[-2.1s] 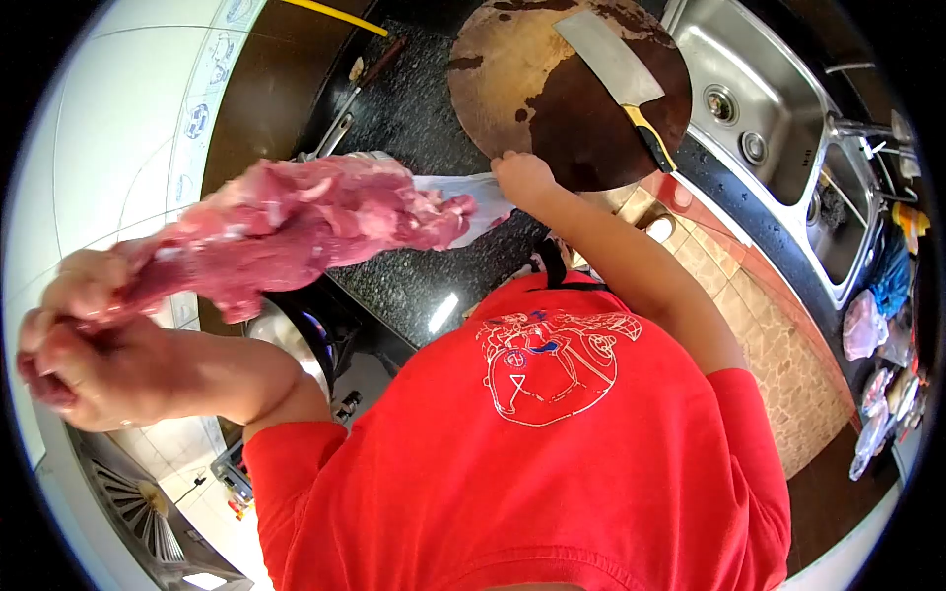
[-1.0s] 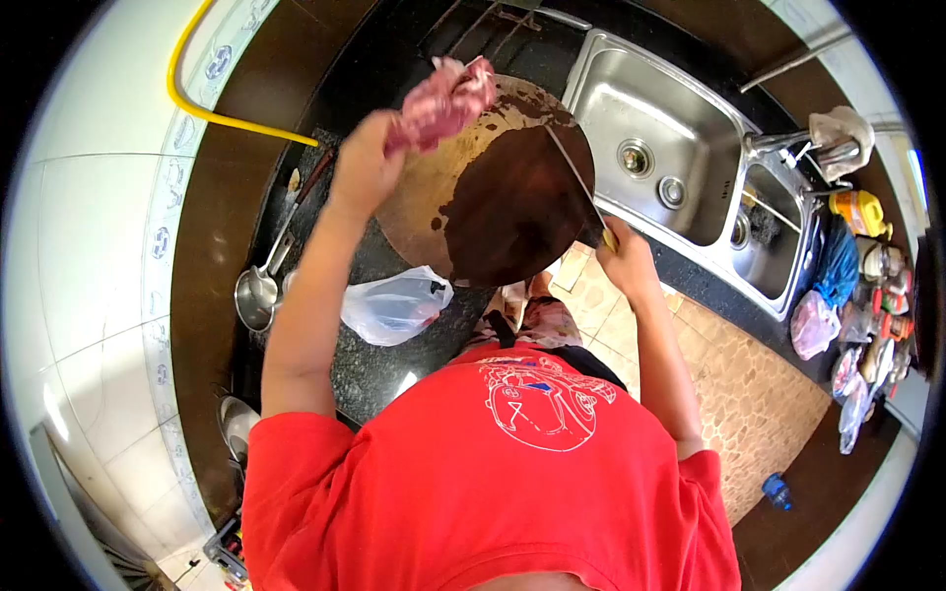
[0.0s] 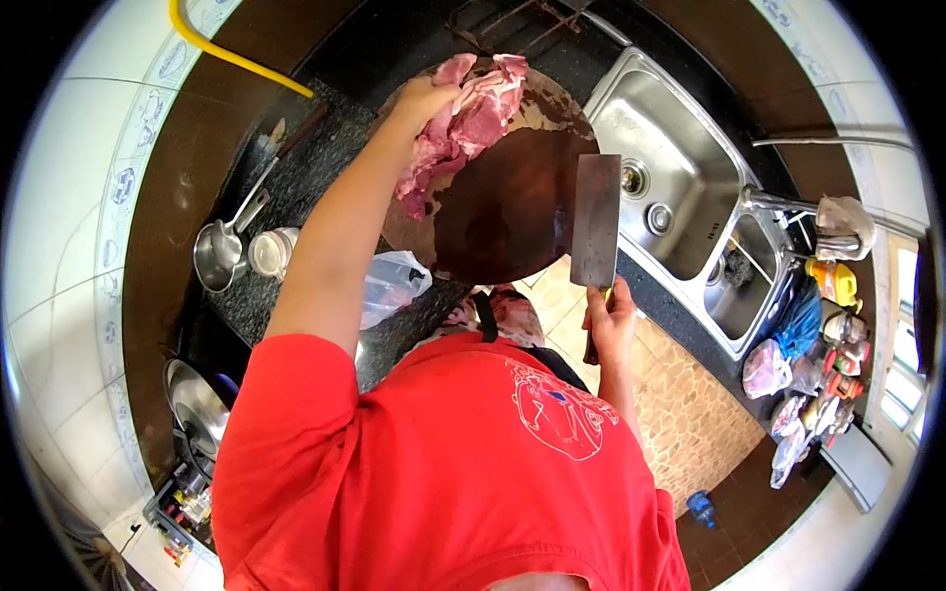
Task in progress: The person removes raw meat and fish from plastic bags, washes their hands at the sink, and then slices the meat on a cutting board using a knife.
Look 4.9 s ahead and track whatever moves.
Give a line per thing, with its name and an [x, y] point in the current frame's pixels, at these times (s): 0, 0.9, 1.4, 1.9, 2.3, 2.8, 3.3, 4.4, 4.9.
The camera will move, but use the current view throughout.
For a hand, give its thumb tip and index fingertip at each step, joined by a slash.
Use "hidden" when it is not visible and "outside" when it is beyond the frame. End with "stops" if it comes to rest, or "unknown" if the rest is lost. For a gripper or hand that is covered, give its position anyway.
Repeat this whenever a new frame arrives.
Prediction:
steel cleaver: [596, 229] [456, 173] [407, 137] [505, 153] [509, 155] [430, 187] [421, 153] [399, 140] [399, 141]
large fatty slab of raw meat: [466, 121] [478, 117] [489, 105] stops
left hand: [457, 96]/[445, 95] [406, 216]/[409, 210] [411, 225]/[412, 222] [402, 138]/[415, 136] [382, 159]/[389, 157] [393, 208]/[385, 196] [418, 219]/[405, 211] [423, 227]/[412, 213] [419, 229]/[414, 215]
right hand: [592, 288]/[597, 279] [494, 224]/[496, 210] [452, 174]/[455, 174] [527, 200]/[534, 196] [530, 208]/[538, 208] [473, 229]/[479, 222] [459, 197]/[468, 195] [445, 183]/[450, 180] [444, 187]/[453, 182]

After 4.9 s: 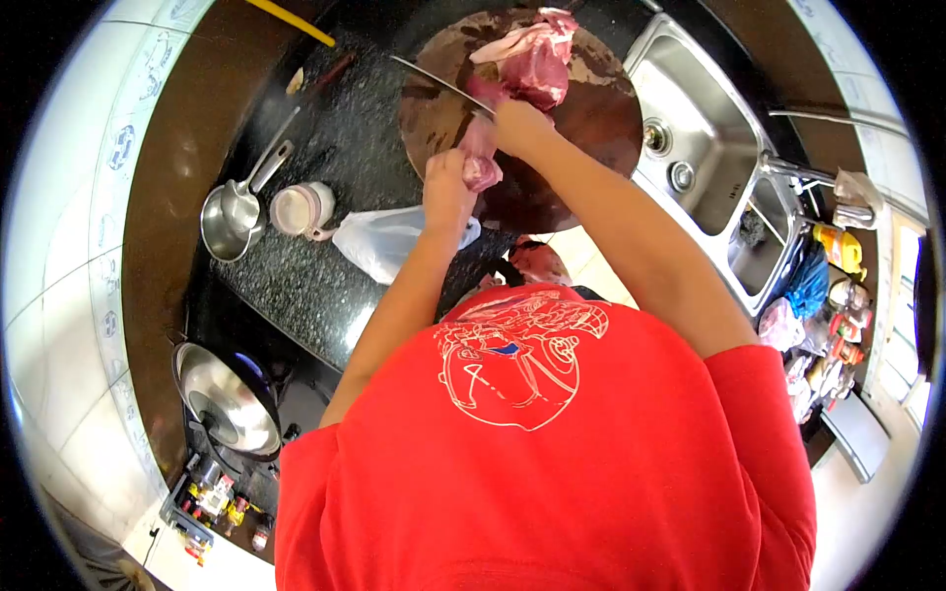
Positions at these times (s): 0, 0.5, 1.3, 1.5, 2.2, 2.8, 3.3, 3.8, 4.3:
steel cleaver: [446, 86] [452, 86] [541, 138] [540, 137] [550, 122] [516, 114] [563, 135] stops
raw meat strip with fatty tip: hidden hidden [486, 152] [484, 153] [458, 142] [458, 168] [450, 153] [484, 127] [483, 123]
left hand: [471, 176]/[467, 161] [472, 176]/[465, 156] [466, 173]/[463, 160] [467, 170]/[465, 158] [444, 141]/[438, 131] [446, 181]/[421, 157] [430, 161]/[419, 140] [438, 162]/[430, 159] [475, 145]/[459, 120]
right hand: [496, 134]/[504, 129] [504, 127]/[509, 125] [578, 180]/[581, 175] [571, 178]/[576, 174] [578, 176]/[585, 175] [569, 162]/[564, 157] [605, 192]/[604, 188] stops

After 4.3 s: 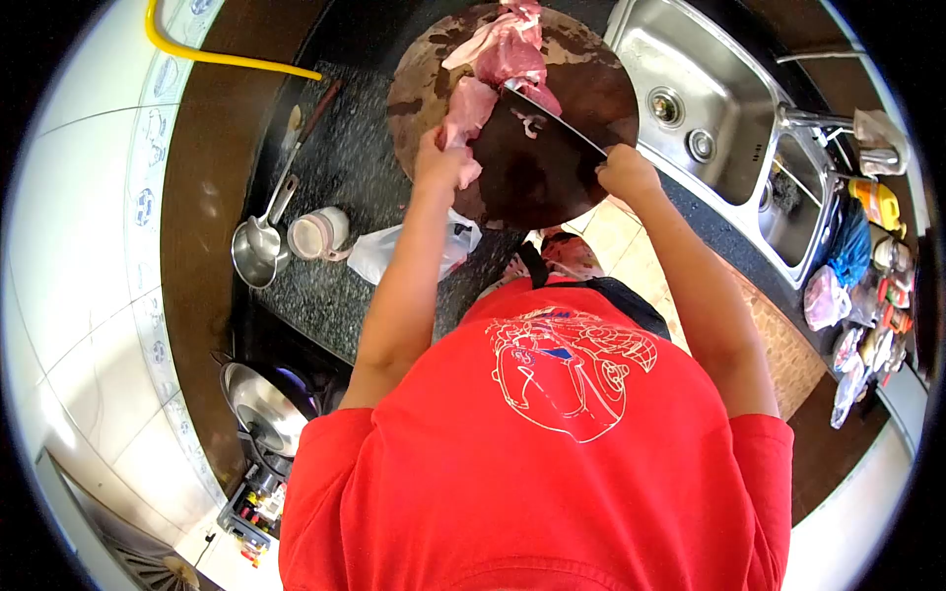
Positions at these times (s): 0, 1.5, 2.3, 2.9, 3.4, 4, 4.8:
steel cleaver: [556, 120] [457, 122] [451, 115] [427, 113] [432, 109] [561, 151] [648, 178]
raw meat strip with fatty tip: [464, 127] [461, 121] [452, 139] [463, 135] [469, 141] [438, 117] [435, 107]
left hand: [460, 150]/[443, 128] [469, 145]/[463, 135] [397, 156]/[386, 156] [475, 148]/[464, 137] [470, 156]/[466, 135] [432, 82]/[429, 70] [544, 99]/[537, 84]
right hand: [602, 170]/[608, 164] [516, 146]/[521, 141] [505, 144]/[515, 144] [487, 136]/[495, 132] [493, 137]/[503, 136] [592, 206]/[597, 202] [643, 233]/[644, 234]

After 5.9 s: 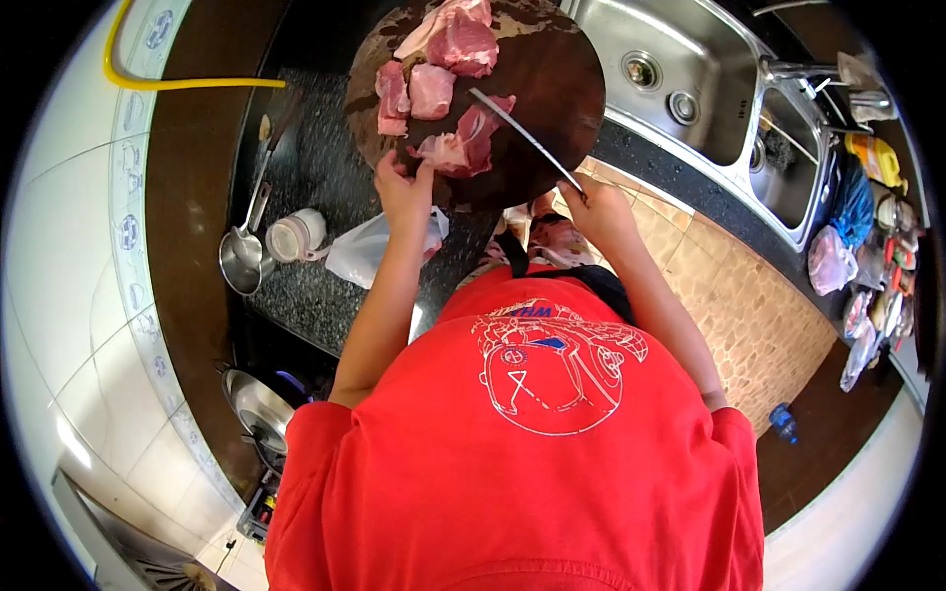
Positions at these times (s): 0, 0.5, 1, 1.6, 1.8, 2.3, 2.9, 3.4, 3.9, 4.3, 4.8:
steel cleaver: [528, 139] [474, 139] [491, 132] [470, 146] [473, 144] [451, 146] [424, 145] [436, 146] [500, 159] stops
marbled raw meat chunk: [460, 148] [453, 146] [455, 155] [455, 158] [459, 156] [452, 158] [452, 163] [459, 167] [379, 159] [407, 141] [402, 147]
left hand: [428, 166]/[408, 160] [482, 171]/[468, 146] [456, 185]/[442, 161] [460, 182]/[450, 158] [462, 180]/[446, 159] [462, 185]/[451, 162] [461, 187]/[452, 166] [468, 188]/[467, 177] [354, 142]/[378, 136] [401, 150]/[408, 129] [403, 104]/[375, 86]
right hand: [563, 187]/[568, 183] [530, 168]/[544, 168] [534, 170]/[549, 170] [517, 182]/[529, 180] [515, 187]/[526, 185] [504, 183]/[510, 180] [489, 175]/[493, 166] [506, 178]/[511, 172] [562, 198]/[563, 193] stops

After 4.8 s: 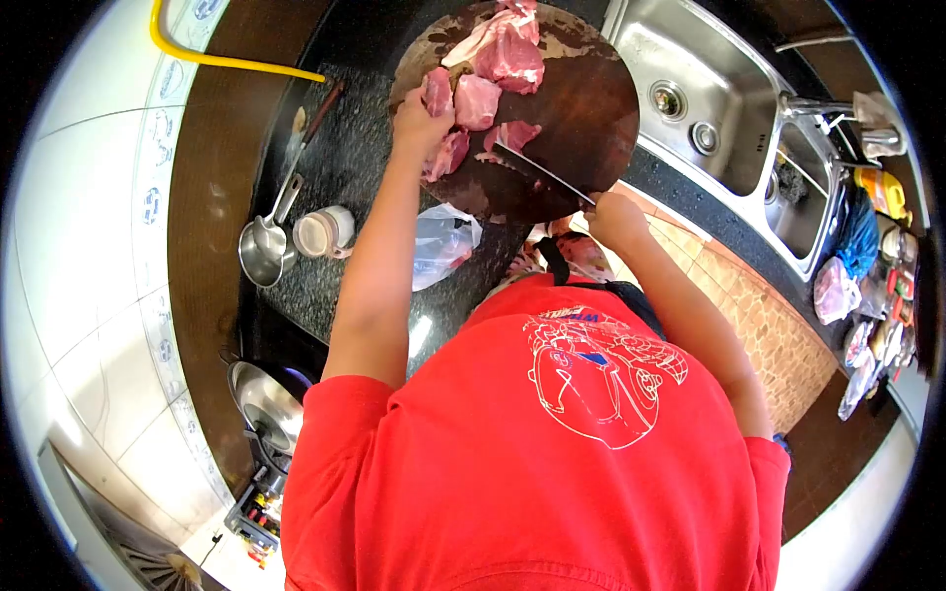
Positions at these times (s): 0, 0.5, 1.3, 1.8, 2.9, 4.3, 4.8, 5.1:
steel cleaver: [544, 174] [544, 173] [544, 130] [534, 151] [527, 161] [584, 143] [608, 151] [560, 166]
raw meat strip with fatty tip: [436, 95] [406, 97] [521, 175] [508, 171] [506, 159] hidden [501, 180] [512, 170]
thin dark red meat slice: [510, 137] [510, 137] [531, 111] [531, 120] stops
left hand: [448, 111]/[420, 91] [381, 86]/[413, 81] [528, 166]/[527, 160] [492, 183]/[481, 168] [517, 181]/[521, 172] [534, 120]/[552, 120] [473, 100]/[485, 108] [512, 184]/[503, 162]
right hand: [590, 217]/[594, 209] [591, 217]/[594, 209] [584, 181]/[593, 178] [577, 197]/[580, 192] [584, 206]/[587, 197] [597, 208]/[623, 218] [617, 213]/[640, 230] [597, 221]/[607, 225]

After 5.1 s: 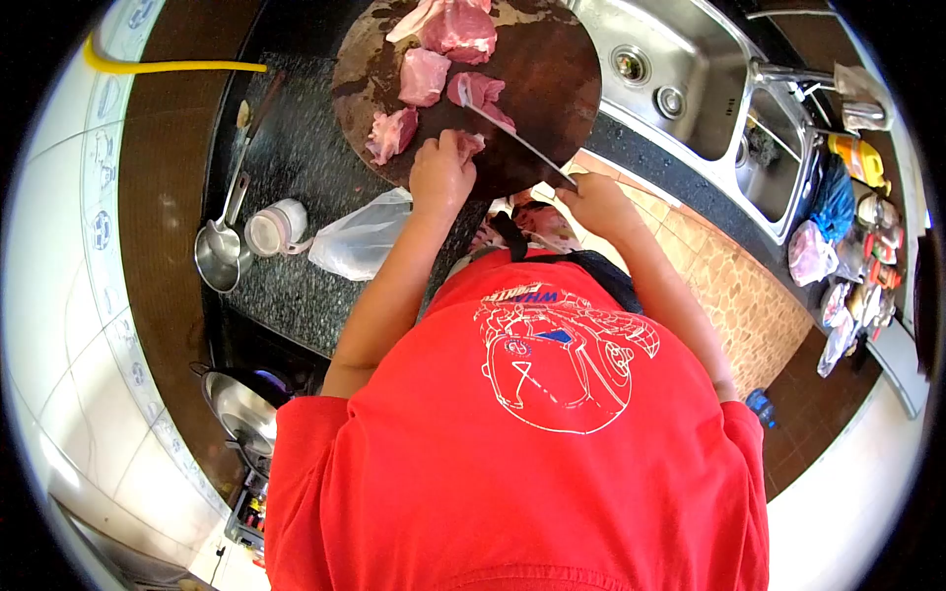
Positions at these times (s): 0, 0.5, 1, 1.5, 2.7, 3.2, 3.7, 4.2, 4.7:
steel cleaver: [517, 137] [513, 147] [504, 130] [521, 106] [523, 106] [525, 108] [519, 120] [474, 114] [542, 76]
large fatty slab of raw meat: [454, 27] [454, 27] [454, 27] [454, 27] [454, 27] [454, 27] [466, 0] [454, 11] outside
raw meat strip with fatty tip: [466, 146] [466, 149] [400, 149] [368, 106] stops
pale pink raw meat chunk: [423, 77] [423, 77] [423, 77] [428, 74] [441, 153] [418, 145] [436, 145] stops
thin dark red meat slice: [480, 98] [480, 98] [480, 98] [480, 98] [480, 98] [480, 98] [480, 98] [480, 98] [534, 68]
left hand: [466, 160]/[455, 138] [461, 167]/[457, 143] [400, 137]/[401, 120] [427, 68]/[401, 64] [438, 155]/[429, 148] [408, 153]/[399, 143] [496, 29]/outside [442, 27]/[435, 21] outside
right hand: [560, 193]/[571, 197] [557, 186]/[565, 185] [549, 174]/[559, 171] [562, 160]/[571, 154] [563, 161]/[569, 154] [563, 161]/[569, 154] [565, 167]/[572, 164] [532, 160]/[535, 160] [572, 132]/[573, 131]

